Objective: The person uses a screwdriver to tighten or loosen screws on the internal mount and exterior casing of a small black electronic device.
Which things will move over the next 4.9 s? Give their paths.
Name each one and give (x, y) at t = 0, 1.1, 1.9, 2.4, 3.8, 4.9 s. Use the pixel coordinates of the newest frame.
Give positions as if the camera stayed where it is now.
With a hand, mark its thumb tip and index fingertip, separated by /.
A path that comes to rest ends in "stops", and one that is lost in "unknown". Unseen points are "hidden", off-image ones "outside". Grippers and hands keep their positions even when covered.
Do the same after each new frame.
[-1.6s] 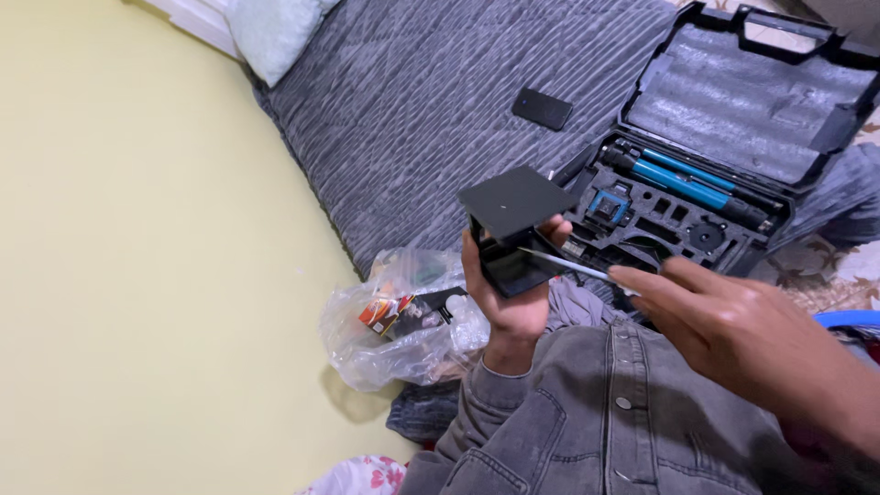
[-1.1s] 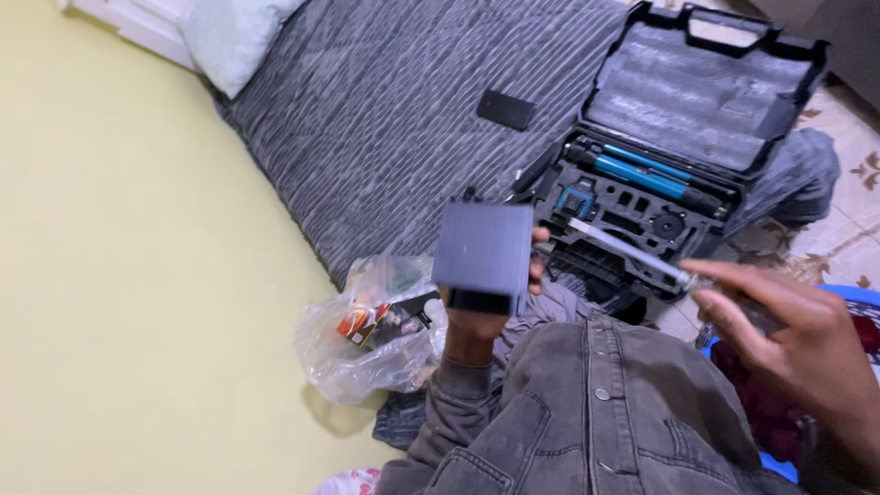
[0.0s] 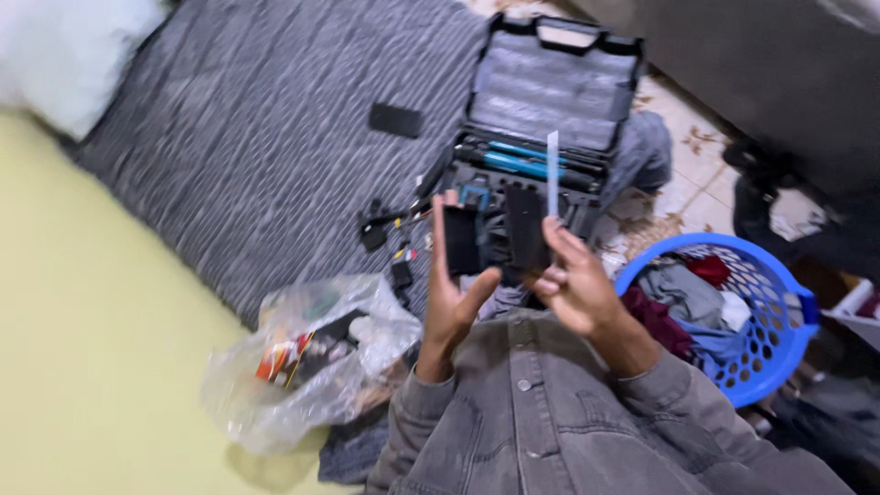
black folding platform device: (498, 238) (447, 219) (462, 223) (452, 220) (425, 219) (439, 215)
screwdriver with clear handle: (553, 209) (534, 259) (542, 257) (535, 248) (501, 292) (486, 292)
left hand: (494, 273)/(446, 205) (375, 218)/(441, 194) (391, 219)/(440, 192) (381, 216)/(434, 192) (366, 221)/(415, 190) (372, 217)/(425, 194)
right hand: (555, 221)/(533, 229) (558, 291)/(539, 257) (560, 282)/(560, 250) (561, 267)/(569, 255) (531, 325)/(513, 280) (508, 327)/(492, 284)

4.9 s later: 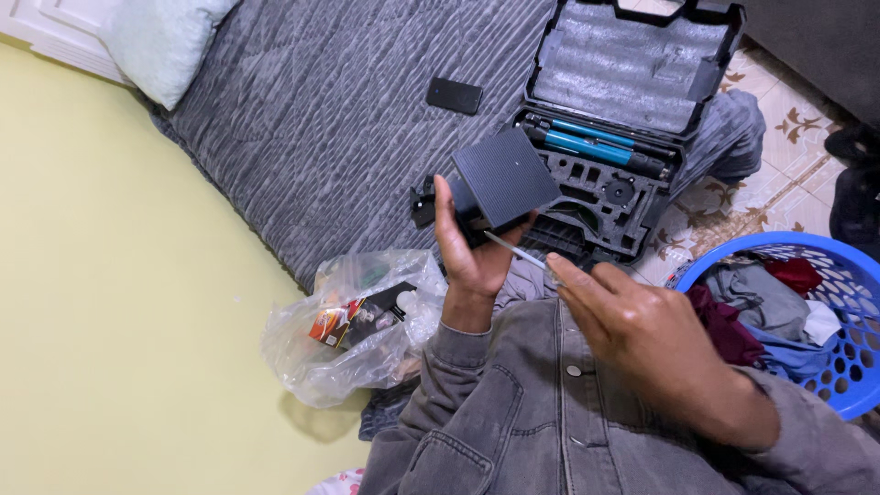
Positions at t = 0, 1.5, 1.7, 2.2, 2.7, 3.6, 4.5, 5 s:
black folding platform device: (500, 184) (499, 188) (508, 184) (487, 187) (619, 218) (647, 262) (494, 192) (493, 186)
screwdriver with clear handle: (547, 267) (572, 266) (568, 264) (610, 260) (695, 182) (694, 166) (562, 263) (556, 259)
left hand: (431, 182)/(488, 161) (443, 181)/(495, 157) (444, 182)/(497, 154) (437, 195)/(462, 170) (626, 225)/(567, 161) (590, 224)/(651, 240) (458, 220)/(457, 175) (458, 212)/(464, 188)
right hand: (568, 306)/(555, 259) (593, 297)/(581, 255) (583, 294)/(574, 255) (636, 284)/(632, 251) (694, 223)/(674, 219) (705, 202)/(685, 209) (579, 289)/(585, 266) (569, 284)/(577, 264)

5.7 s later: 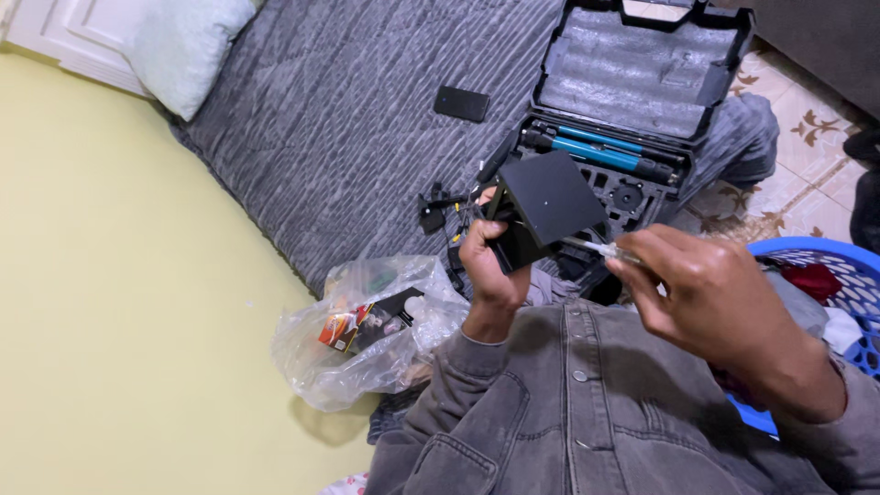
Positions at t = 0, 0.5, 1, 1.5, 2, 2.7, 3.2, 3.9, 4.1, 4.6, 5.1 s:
black folding platform device: (545, 208) (478, 224) (559, 254) (591, 242) (504, 200) (488, 194) (501, 192) (488, 192) (487, 192) (459, 189) (466, 195)
screwdriver with clear handle: (597, 247) (707, 218) (626, 200) (651, 211) (647, 217) (573, 261) (571, 251) (557, 257) (556, 259) (538, 270) (562, 254)
left hand: (495, 225)/(503, 188) (445, 203)/(514, 192) (526, 213)/(574, 226) (597, 313)/(507, 180) (450, 202)/(485, 171) (438, 194)/(489, 172) (445, 191)/(491, 168) (437, 199)/(482, 172) (435, 198)/(472, 168) (425, 195)/(472, 176) (421, 197)/(468, 174)
right hand: (611, 271)/(626, 257) (718, 252)/(710, 249) (624, 234)/(612, 225) (644, 216)/(628, 219) (662, 244)/(614, 237) (596, 297)/(577, 257) (598, 288)/(575, 247) (578, 291)/(560, 251) (575, 292)/(558, 254) (556, 304)/(546, 266) (582, 283)/(569, 254)

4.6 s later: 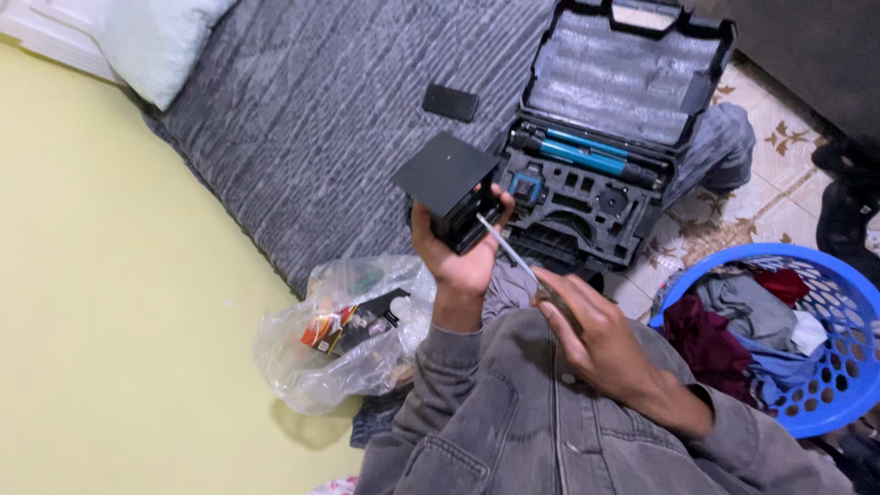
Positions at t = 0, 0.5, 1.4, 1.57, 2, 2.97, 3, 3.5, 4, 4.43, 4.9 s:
black folding platform device: (450, 188) (457, 195) (477, 191) (491, 196) (480, 190) (479, 186) (479, 186) (479, 188) (484, 207) (509, 235) (561, 249)
screwdriver with clear handle: (528, 271) (553, 255) (545, 256) (557, 252) (548, 257) (559, 258) (559, 258) (563, 255) (617, 282) (595, 309) (606, 214)
left hand: (415, 194)/(463, 176) (412, 196)/(459, 174) (435, 199)/(467, 182) (447, 195)/(475, 190) (439, 196)/(473, 178) (444, 193)/(480, 180) (444, 193)/(480, 181) (434, 191)/(472, 174) (433, 259)/(425, 159) (518, 304)/(444, 203) (591, 317)/(509, 223)
right hand: (545, 305)/(536, 267) (573, 285)/(560, 256) (559, 289)/(548, 257) (574, 283)/(561, 257) (564, 286)/(551, 257) (579, 290)/(567, 260) (580, 289)/(567, 261) (588, 285)/(569, 259) (641, 306)/(633, 274) (608, 343)/(607, 296) (604, 232)/(617, 213)

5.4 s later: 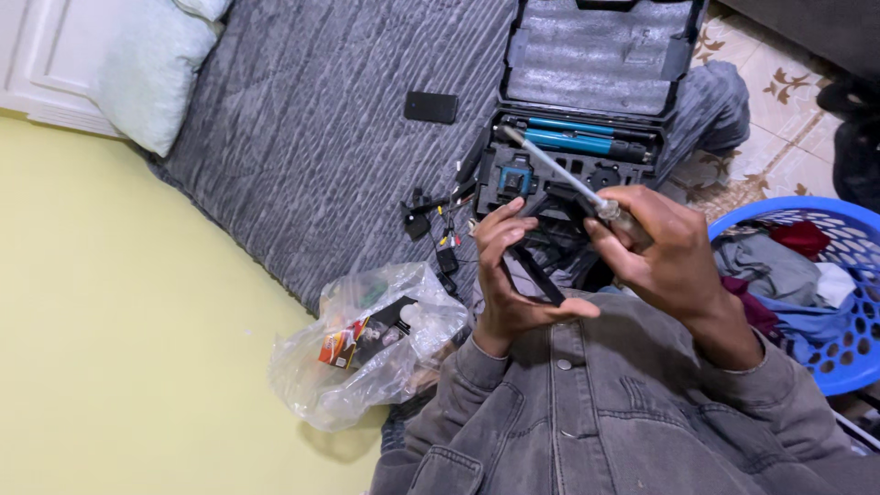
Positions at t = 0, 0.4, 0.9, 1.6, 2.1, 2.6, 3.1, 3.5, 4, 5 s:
black folding platform device: (553, 247) (566, 241) (486, 206) (435, 206) (442, 206) (467, 204) (485, 219) (487, 225) (424, 204) (449, 210)
screwdriver with clear handle: (594, 198) (599, 234) (566, 246) (500, 261) (503, 265) (511, 257) (530, 255) (538, 261) (513, 267) (513, 273)
left hand: (600, 316)/(516, 233) (487, 223)/(545, 209) (441, 206)/(466, 207) (390, 222)/(420, 205) (393, 228)/(418, 210) (405, 221)/(432, 202) (420, 230)/(444, 216) (421, 229)/(451, 216) (383, 214)/(420, 181) (391, 230)/(417, 212)
right hand: (590, 225)/(600, 200) (598, 247)/(597, 224) (579, 274)/(571, 230) (540, 302)/(498, 253) (539, 293)/(497, 250) (555, 289)/(507, 247) (558, 273)/(529, 247) (558, 273)/(527, 246) (531, 285)/(504, 251) (536, 288)/(504, 263)

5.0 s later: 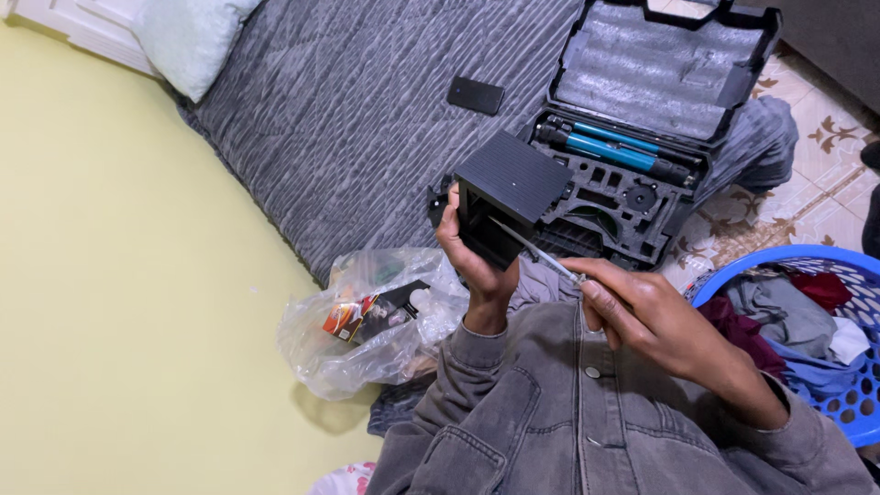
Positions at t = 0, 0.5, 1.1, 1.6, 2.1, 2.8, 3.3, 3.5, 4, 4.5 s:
black folding platform device: (509, 197) (530, 202) (540, 213) (489, 195) (482, 195) (515, 202) (526, 227) (529, 231) (536, 239) (540, 241)
left hand: (446, 206)/(476, 194) (458, 206)/(490, 193) (478, 215)/(509, 191) (438, 203)/(472, 192) (442, 201)/(490, 179) (458, 203)/(498, 186) (468, 210)/(504, 186) (473, 213)/(513, 190) (483, 214)/(527, 195) (482, 216)/(531, 195)
right hand: (587, 289)/(556, 259) (581, 289)/(555, 259) (596, 294)/(572, 255) (591, 300)/(564, 256) (585, 301)/(560, 253) (597, 296)/(571, 253) (602, 296)/(575, 257) (600, 295)/(574, 259) (601, 311)/(580, 276) (599, 322)/(575, 281)

